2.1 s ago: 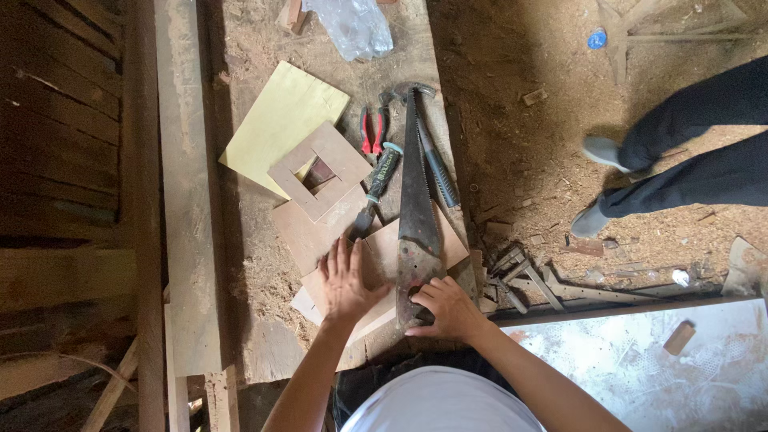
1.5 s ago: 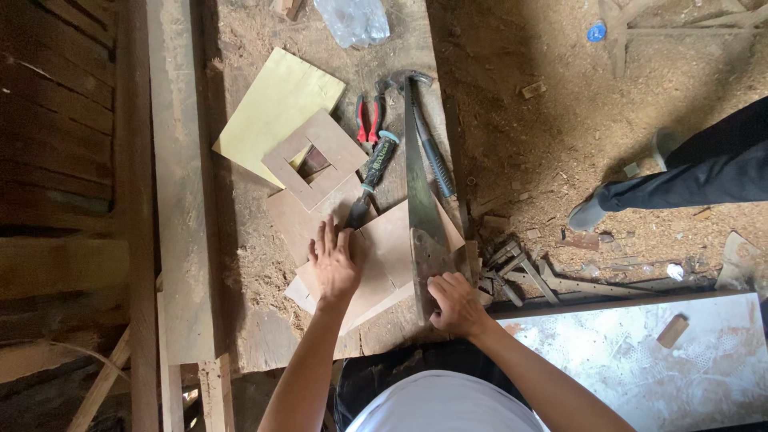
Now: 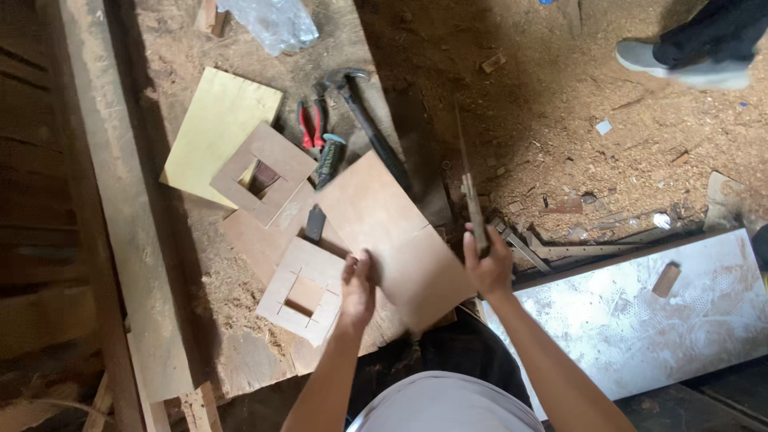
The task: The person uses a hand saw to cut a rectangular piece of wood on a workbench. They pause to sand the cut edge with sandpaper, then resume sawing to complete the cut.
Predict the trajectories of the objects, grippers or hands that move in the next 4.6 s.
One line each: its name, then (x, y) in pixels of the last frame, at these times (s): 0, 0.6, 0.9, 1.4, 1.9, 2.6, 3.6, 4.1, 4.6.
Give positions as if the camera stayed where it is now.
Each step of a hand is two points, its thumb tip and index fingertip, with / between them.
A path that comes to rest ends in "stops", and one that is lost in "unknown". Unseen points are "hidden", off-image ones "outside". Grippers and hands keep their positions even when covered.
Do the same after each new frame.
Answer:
hand saw with wooden handle: (469, 192) (508, 197) (518, 178) (499, 166) (481, 145) (467, 130) (478, 93) (432, 122) (426, 109)
rectangular plywood board: (392, 240) (436, 245) (451, 228) (444, 220) (433, 205) (421, 190) (419, 161) (419, 169) (419, 161)
left hand: (366, 259)/(365, 257) (427, 284)/(430, 289) (418, 241)/(406, 224) (445, 244)/(423, 199) (425, 221)/(407, 189) (411, 202)/(386, 168) (410, 176)/(399, 150) (412, 182)/(407, 159) (421, 186)/(405, 153)
right hand: (468, 236)/(471, 229) (511, 225)/(522, 230) (515, 196)/(523, 205) (502, 178)/(507, 181) (483, 159)/(485, 162) (474, 144)/(476, 148) (486, 127)/(485, 123) (453, 168)/(447, 174) (447, 161)/(442, 161)

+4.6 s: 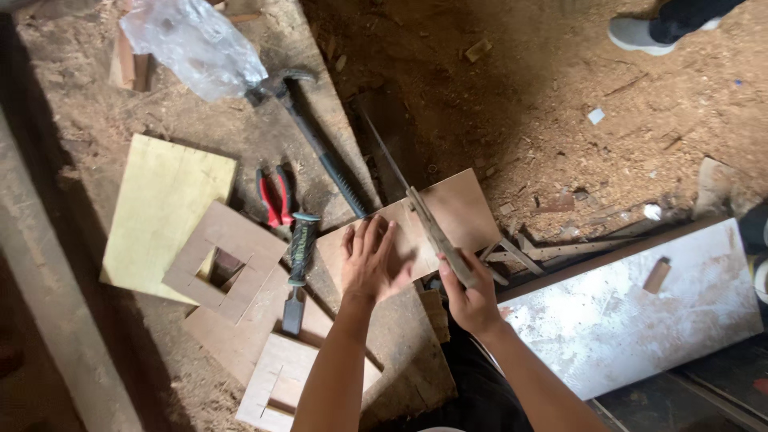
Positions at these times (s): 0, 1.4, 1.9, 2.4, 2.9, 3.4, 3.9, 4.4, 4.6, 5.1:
hand saw with wooden handle: (415, 199) (427, 240) (417, 229) (407, 216) (417, 230) (446, 287) (443, 287) (421, 236) (455, 276) (439, 282)
left hand: (412, 268)/(392, 225) (416, 291)/(397, 228) (417, 298)/(402, 234) (418, 291)/(398, 230) (420, 289)/(399, 227) (420, 290)/(398, 231) (418, 286)/(394, 227) (421, 284)/(395, 225) (420, 283)/(396, 224) (417, 279)/(389, 224)
right hand: (443, 269)/(438, 264) (462, 322)/(456, 314) (430, 279)/(424, 281) (413, 276)/(417, 296) (437, 293)/(444, 311) (472, 361)/(474, 361) (475, 365)/(472, 374) (442, 293)/(449, 311) (489, 349)/(489, 368) (468, 355)/(465, 363)

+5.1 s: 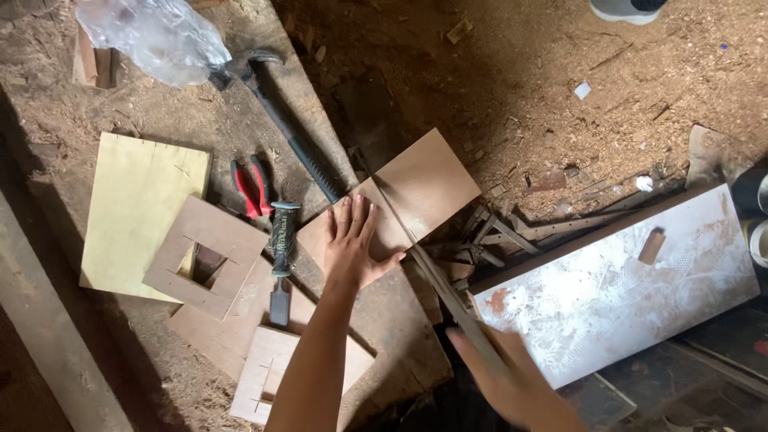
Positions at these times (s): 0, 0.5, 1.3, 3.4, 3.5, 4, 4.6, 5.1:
hand saw with wooden handle: (422, 256) (380, 190) (425, 251) (429, 256) (444, 270) (408, 225) (399, 206) (447, 274)
right hand: (455, 326)/(454, 335) (403, 234)/(410, 252) (457, 309)/(449, 313) (460, 314)/(467, 334) (484, 341)/(487, 349) (421, 269)/(421, 279) (424, 254)/(436, 279) (483, 339)/(491, 353)

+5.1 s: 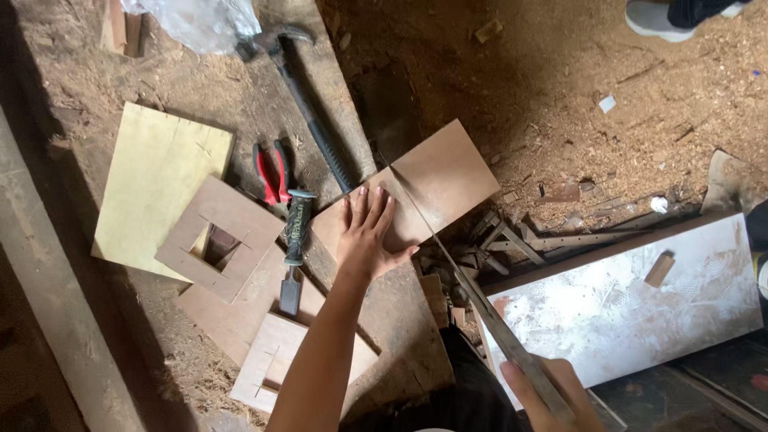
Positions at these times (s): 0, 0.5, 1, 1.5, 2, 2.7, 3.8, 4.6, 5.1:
hand saw with wooden handle: (463, 280) (409, 198) (401, 183) (453, 266) (438, 248) (441, 245) (407, 190) (399, 179) (446, 252)
right hand: (496, 349)/(502, 363) (433, 251)/(440, 274) (424, 232)/(432, 256) (495, 349)/(502, 349) (467, 315)/(471, 337) (481, 324)/(476, 325) (434, 247)/(441, 272) (424, 233)/(434, 261) (496, 338)/(499, 345)

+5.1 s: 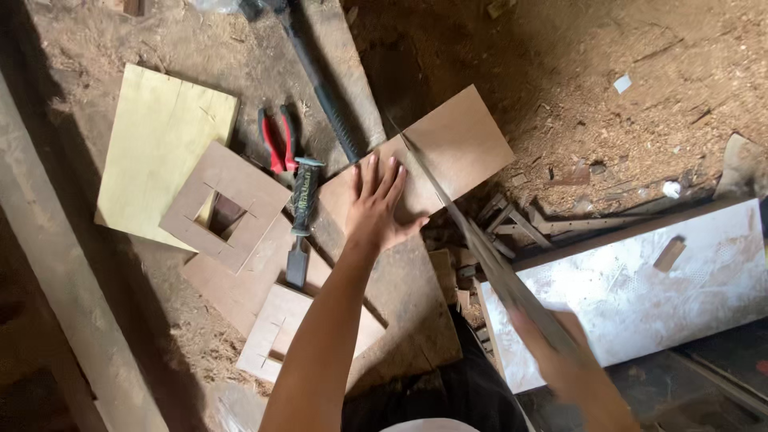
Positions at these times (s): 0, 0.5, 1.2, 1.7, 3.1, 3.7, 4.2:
hand saw with wooden handle: (462, 222) (463, 226) (460, 226) (420, 159) (442, 194) (475, 251) (446, 207)
right hand: (513, 309)/(515, 318) (502, 305)/(506, 321) (499, 302)/(492, 308) (444, 212)/(456, 241) (461, 252)/(469, 280) (517, 337)/(516, 343) (472, 271)/(480, 299)

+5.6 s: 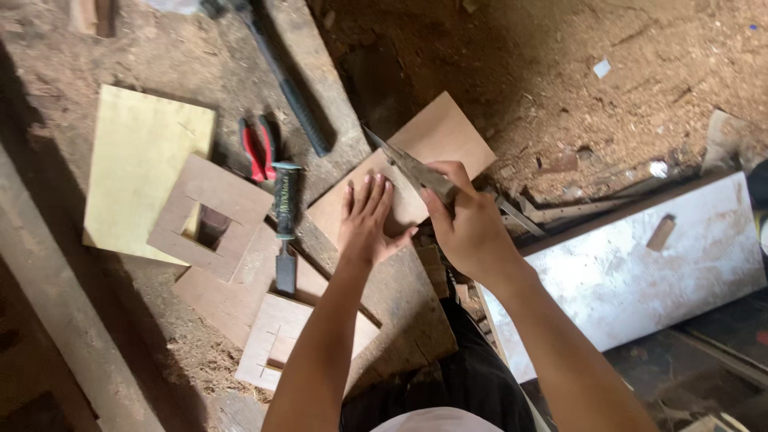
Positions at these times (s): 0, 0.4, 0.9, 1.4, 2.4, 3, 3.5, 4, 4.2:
hand saw with wooden handle: (406, 166) (424, 190) (442, 230) (408, 188) (450, 231) (427, 205) (442, 220) (414, 187) (466, 243)
rectangular plywood board: (401, 181) (420, 201) (413, 199) (413, 204) (422, 207) (406, 187) stops
left hand: (417, 230)/(388, 179) (427, 258)/(408, 202) (424, 255)/(400, 206) (426, 256)/(402, 204) (429, 258)/(413, 208) (427, 235)/(399, 195) stops
right hand: (430, 197)/(431, 181) (455, 254)/(455, 230) (474, 307)/(477, 269) (430, 245)/(433, 221) (480, 301)/(481, 264) (461, 268)/(457, 232) (480, 286)/(474, 246) (453, 245)/(447, 218) (516, 311)/(512, 272)

